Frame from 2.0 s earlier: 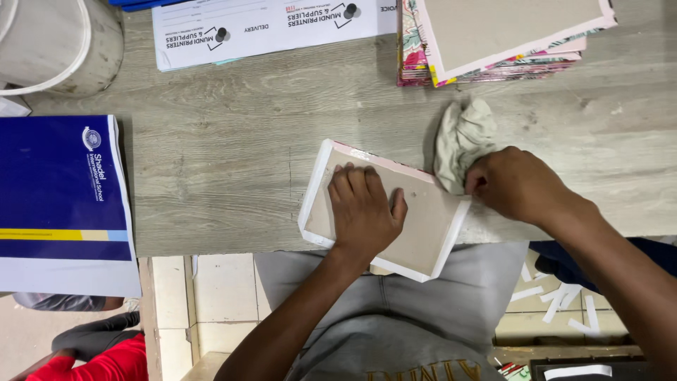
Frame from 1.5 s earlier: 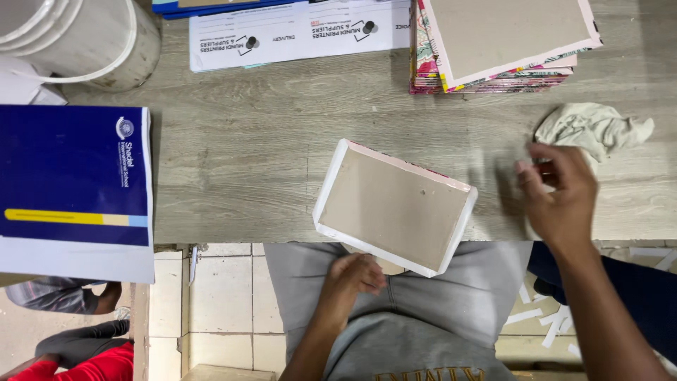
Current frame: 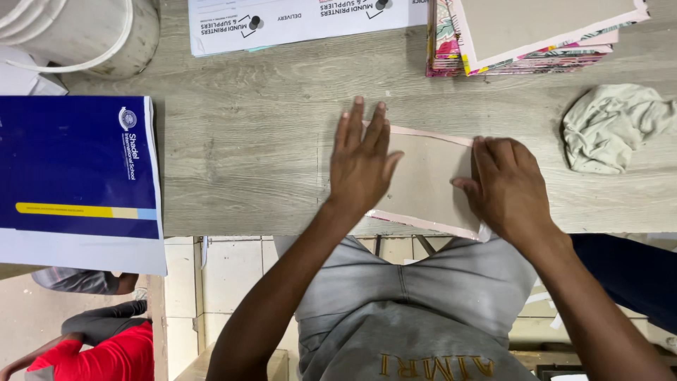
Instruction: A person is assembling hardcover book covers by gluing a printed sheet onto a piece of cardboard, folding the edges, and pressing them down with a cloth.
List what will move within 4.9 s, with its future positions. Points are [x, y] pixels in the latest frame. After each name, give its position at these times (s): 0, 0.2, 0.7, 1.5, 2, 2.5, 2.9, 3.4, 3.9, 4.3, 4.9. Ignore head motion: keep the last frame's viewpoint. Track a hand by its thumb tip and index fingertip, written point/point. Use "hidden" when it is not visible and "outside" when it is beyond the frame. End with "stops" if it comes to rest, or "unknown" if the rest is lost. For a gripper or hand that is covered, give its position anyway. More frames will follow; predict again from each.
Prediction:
floral back cover on cardboard: [418, 180] [411, 187] [415, 202] [411, 199] [413, 205] [415, 205] [414, 206] [413, 204] [409, 205] [415, 211] [454, 250]
crumpled pale cloth: [613, 127] [613, 127] [552, 115] [498, 140] [508, 149] [530, 103] [530, 106] [388, 85] [520, 139] [543, 143] [543, 143]
left hand: [402, 155]/[389, 130] [428, 180]/[446, 152] [429, 200]/[444, 168] [419, 185]/[422, 156] [429, 192]/[418, 155] [428, 193]/[425, 162] [430, 189]/[420, 155] [414, 190]/[412, 184] [401, 191]/[402, 184] [400, 192]/[405, 186] [389, 206]/[393, 208]
right hand: [462, 187]/[478, 150] [454, 197]/[472, 164] [512, 166]/[507, 160] [490, 189]/[489, 192] [515, 195]/[506, 203] [497, 168]/[492, 150] [479, 172]/[486, 148] [381, 142]/[377, 147] [510, 193]/[502, 198] [399, 148]/[394, 136] [412, 204]/[406, 221]

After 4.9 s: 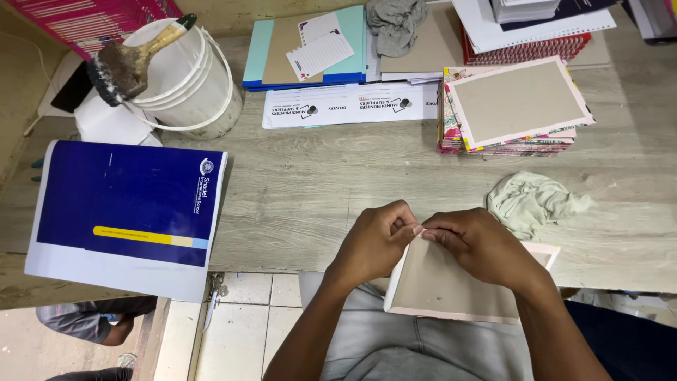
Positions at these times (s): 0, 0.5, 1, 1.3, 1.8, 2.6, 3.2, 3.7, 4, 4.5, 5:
floral back cover on cardboard: [465, 275] [493, 286] [502, 293] [483, 299] [460, 254] [396, 306] [396, 288] [420, 269] [424, 236] [422, 245] [389, 257]
left hand: [413, 235]/[416, 239] [431, 239]/[437, 241] [432, 259]/[438, 270] [427, 249]/[448, 255] [410, 251]/[403, 275] [441, 268]/[430, 279] [405, 237]/[396, 256] [388, 215]/[401, 219] [405, 193]/[408, 185] [432, 211]/[424, 188] [416, 237]/[423, 215]
right hand: [431, 235]/[426, 249] [452, 238]/[440, 246] [454, 259]/[451, 269] [462, 255]/[462, 269] [548, 218]/[500, 208] [453, 269]/[453, 270] [457, 262]/[445, 231] [481, 231]/[469, 223] [466, 191]/[459, 185] [435, 213]/[441, 192] [493, 237]/[497, 215]

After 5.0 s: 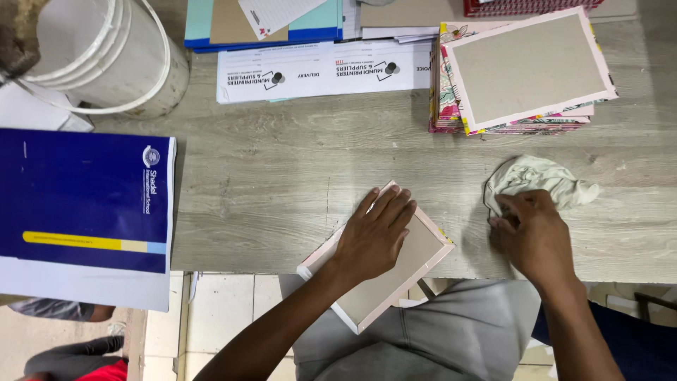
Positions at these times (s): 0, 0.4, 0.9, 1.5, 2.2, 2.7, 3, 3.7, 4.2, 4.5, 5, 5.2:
floral back cover on cardboard: [377, 257] [373, 256] [376, 254] [379, 255] [439, 337] [476, 342] [474, 337] [439, 310] [403, 335] [394, 330] [382, 342] [378, 337]
crumpled pale cloth: [535, 184] [439, 170] [447, 171] [556, 202] stops
left hand: [407, 236]/[415, 211] [404, 229]/[398, 222] [390, 226]/[398, 219] [302, 294]/[298, 292] [374, 313]/[377, 309] [405, 299]/[406, 296] [411, 296]/[406, 306] [348, 294]/[397, 289] [412, 306]/[401, 316] [418, 301]/[415, 303] [418, 297]/[404, 312] [406, 285]/[409, 297]
right hand: [490, 229]/[496, 204] [417, 211]/[413, 212] [412, 209]/[409, 213] [493, 221]/[503, 205] [381, 308]/[377, 308] [418, 298]/[412, 300] [418, 302]/[412, 306] [477, 260]/[471, 266] [442, 315]/[426, 283] [426, 304]/[423, 306] [419, 297]/[419, 295] [416, 307]/[409, 300]

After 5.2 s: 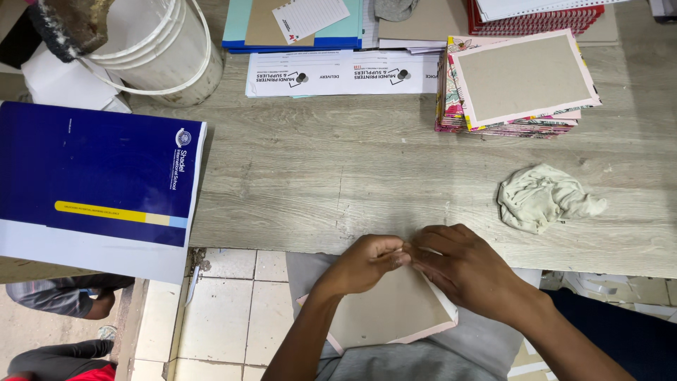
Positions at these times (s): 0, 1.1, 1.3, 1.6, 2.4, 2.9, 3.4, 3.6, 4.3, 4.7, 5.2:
floral back cover on cardboard: [381, 304] [397, 278] [400, 222] [405, 220] [365, 235] [359, 224] [360, 222] [364, 227] [369, 227] [490, 192] [510, 71]
crumpled pale cloth: [546, 198] [546, 198] [546, 198] [546, 198] [517, 192] [445, 206] [443, 193] [467, 229] [587, 219] stops
left hand: [408, 259]/[410, 271] [372, 228]/[384, 230] [398, 203]/[388, 162] [399, 190]/[401, 166] [388, 222]/[411, 212] [391, 215]/[398, 218] [385, 212]/[390, 220] [377, 218]/[394, 209] [345, 281]/[348, 297] [395, 190]/[403, 166] [468, 59]/[439, 88]
right hand: [417, 271]/[411, 266] [443, 239]/[431, 229] [449, 184]/[441, 176] [421, 201]/[435, 181] [476, 212]/[486, 200] [418, 236]/[414, 236] [417, 225]/[417, 229] [446, 264]/[435, 264] [434, 232]/[439, 226] [646, 151]/[569, 161] [548, 69]/[562, 100]

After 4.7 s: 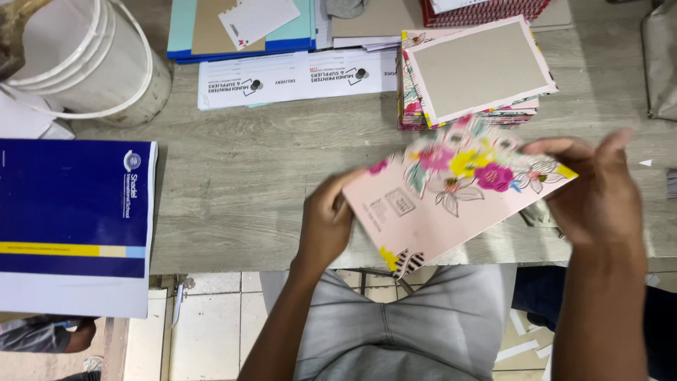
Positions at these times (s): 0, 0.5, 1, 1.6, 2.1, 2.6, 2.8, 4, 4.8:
floral back cover on cardboard: [455, 196] [465, 70] [451, 193] [398, 233] [384, 231] [391, 223] [391, 225] [278, 222] [317, 230]
stack of floral covers: [473, 78] [466, 85] [458, 185] [391, 204] [378, 209] [387, 204] [388, 204] [269, 230] [236, 238]
left hand: [359, 200]/[365, 175] [422, 57]/[399, 87] [412, 206]/[395, 166] [319, 248]/[306, 179] [307, 229]/[302, 171] [319, 221]/[320, 184] [316, 215]/[321, 191] [198, 248]/[211, 244] [262, 323]/[231, 298]
right hand: [602, 143]/[529, 156] [505, 61]/[521, 91] [503, 210]/[518, 181] [458, 249]/[466, 171] [461, 246]/[457, 173] [442, 236]/[455, 180] [434, 240]/[455, 191] [320, 200]/[330, 194] [386, 239]/[384, 234]

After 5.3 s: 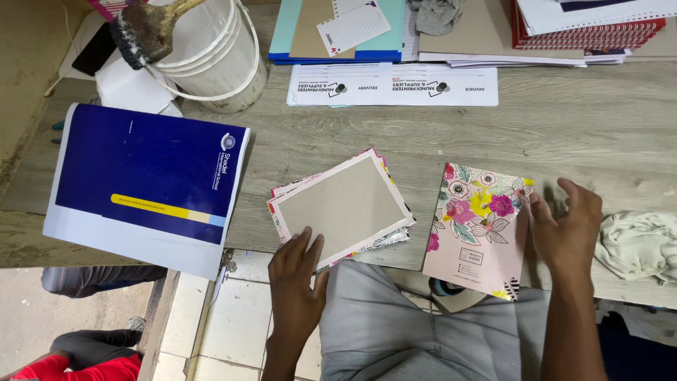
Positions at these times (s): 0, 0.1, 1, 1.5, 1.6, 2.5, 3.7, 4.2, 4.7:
floral back cover on cardboard: [478, 231] [479, 232] [460, 169] stops
floral 'Becoming Fine' cover: [341, 212] [341, 212] [349, 209] [456, 236] [479, 233] [482, 233] [507, 237] [491, 234] [491, 234]
floral back cover on cardboard: hidden hidden [340, 218] [340, 218] [340, 218] [340, 218] [340, 218] [340, 218] [390, 221]
left hand: [326, 276]/[322, 244] [325, 275]/[323, 247] [286, 271]/[293, 257] [365, 277]/[367, 263] [403, 281]/[397, 256] [426, 285]/[423, 277] [441, 265]/[444, 257] [319, 261]/[306, 244] [335, 287]/[310, 255]
right hand: [537, 203]/[556, 188] [506, 226]/[510, 214] [422, 260]/[425, 233] [466, 280]/[464, 277] [502, 274]/[502, 253] [509, 307]/[497, 329] [536, 270]/[559, 248] [428, 253]/[429, 235] [471, 245]/[470, 241]

